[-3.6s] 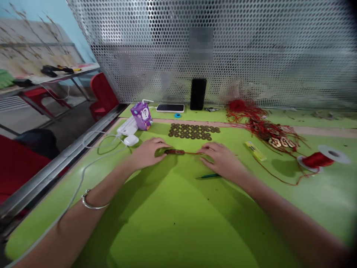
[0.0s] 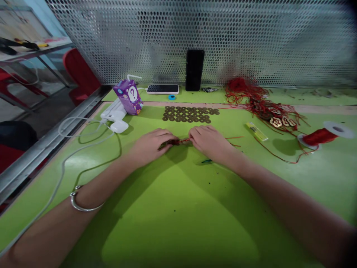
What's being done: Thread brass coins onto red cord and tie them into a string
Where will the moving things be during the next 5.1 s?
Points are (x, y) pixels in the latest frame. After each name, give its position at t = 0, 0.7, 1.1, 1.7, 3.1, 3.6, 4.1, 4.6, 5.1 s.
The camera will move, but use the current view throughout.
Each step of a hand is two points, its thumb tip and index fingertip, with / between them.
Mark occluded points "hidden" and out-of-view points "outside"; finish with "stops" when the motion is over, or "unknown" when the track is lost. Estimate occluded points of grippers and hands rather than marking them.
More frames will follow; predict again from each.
brass coins strung on red cord: (174, 142) (179, 140) (181, 139) (178, 143) (176, 145) (176, 145) (178, 147) (181, 149) (181, 148)
left hand: (171, 144)/(178, 141) (173, 145)/(178, 140) (173, 144)/(179, 138) (176, 147)/(177, 142) (177, 149)/(178, 145) (180, 150)/(178, 143) (180, 151)/(181, 146) (182, 152)/(180, 148) (183, 151)/(178, 148)
right hand: (194, 137)/(192, 139) (188, 144)/(186, 138) (189, 144)/(186, 137) (188, 146)/(185, 139) (186, 148)/(186, 142) (186, 149)/(185, 142) (187, 149)/(187, 144) (187, 151)/(185, 146) (190, 151)/(188, 147)

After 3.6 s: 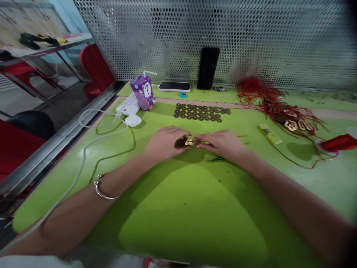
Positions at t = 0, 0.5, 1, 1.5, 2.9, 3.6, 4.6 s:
brass coins strung on red cord: (186, 141) (188, 143) (191, 145) (191, 144) (194, 147) (224, 149) (228, 156)
left hand: (190, 146)/(188, 139) (190, 147)/(191, 142) (193, 148)/(190, 145) (194, 147)/(188, 144) (202, 149)/(199, 154) (225, 146)/(224, 152) (235, 159)/(234, 155)
right hand: (196, 145)/(195, 139) (197, 146)/(197, 141) (197, 148)/(194, 143) (200, 147)/(198, 144) (207, 151)/(208, 153) (243, 150)/(237, 151) (244, 156)/(238, 159)

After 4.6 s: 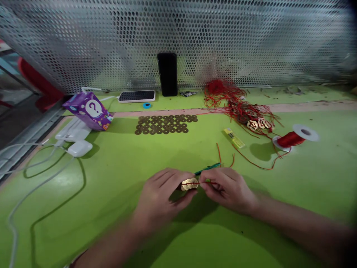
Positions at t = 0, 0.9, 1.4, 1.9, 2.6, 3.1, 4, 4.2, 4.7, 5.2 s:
brass coins strung on red cord: (189, 184) (192, 184) (194, 179) (189, 188) (191, 188) (192, 186) (169, 169) (158, 162) (165, 157) (165, 157)
green craft knife: (205, 170) (205, 170) (205, 170) (205, 170) (205, 170) (205, 170) (205, 170) (193, 170) (201, 162) (218, 137)
left hand: (195, 188)/(195, 183) (195, 192)/(195, 180) (192, 189)/(193, 176) (202, 198)/(195, 180) (195, 188)/(197, 183) (196, 191)/(197, 183) (174, 170)/(176, 163) (163, 161)/(163, 157) (150, 118)/(146, 115) (151, 104)/(146, 104)
right hand: (204, 182)/(201, 184) (205, 180)/(202, 182) (206, 175)/(204, 178) (203, 184)/(201, 185) (201, 183)/(199, 184) (201, 183)/(198, 184) (204, 167)/(199, 161) (202, 169)/(195, 163) (197, 162)/(197, 160) (212, 137)/(202, 134)

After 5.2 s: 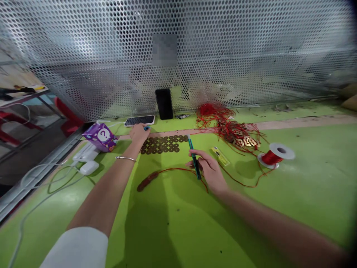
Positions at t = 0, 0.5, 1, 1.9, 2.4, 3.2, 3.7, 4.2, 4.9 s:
green craft knife: (195, 159) (199, 177) (194, 189) (183, 201) (181, 206) (184, 208) (189, 212) (185, 214) (185, 211)
small blue plastic ring: (147, 128) (167, 191) (165, 194) (165, 193) (165, 194) (165, 195) (165, 196) stops
left hand: (151, 128)/(147, 127) (171, 193)/(171, 181) (171, 199)/(173, 189) (172, 200)/(174, 191) (173, 201)/(175, 190) (174, 198)/(172, 192) (171, 202)/(175, 190) (173, 200)/(173, 189) (172, 201)/(172, 190)
right hand: (197, 157)/(189, 154) (194, 168)/(193, 168) (185, 190)/(183, 190) (183, 198)/(175, 199) (181, 200)/(175, 203) (180, 199)/(175, 203) (180, 200)/(180, 207) (179, 201)/(176, 207) (180, 202)/(173, 202)

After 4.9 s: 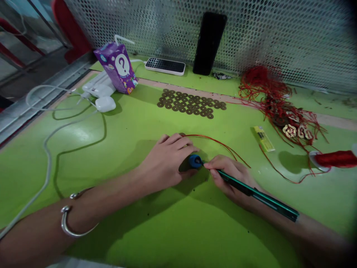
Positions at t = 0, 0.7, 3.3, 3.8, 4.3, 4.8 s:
green craft knife: (249, 191) (252, 190) (252, 196) (252, 196) (258, 190) (257, 191)
left hand: (194, 167)/(196, 155) (194, 168)/(194, 156) (197, 167)/(195, 159) (196, 169)/(196, 161) (198, 171)/(192, 162) (199, 172)/(192, 163)

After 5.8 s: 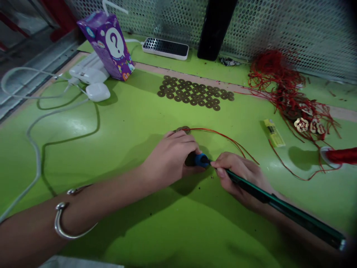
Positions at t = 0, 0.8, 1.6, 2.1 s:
green craft knife: (268, 198) (265, 181) (265, 173) (264, 164)
small blue plastic ring: (202, 161) (198, 162) (198, 164) (196, 165)
left hand: (205, 167)/(197, 160) (192, 170)/(201, 162) (192, 171)/(202, 163) (187, 170)/(203, 163)
right hand: (216, 171)/(219, 182) (215, 172)/(208, 172) (219, 173)/(209, 169) (219, 168)/(212, 166)

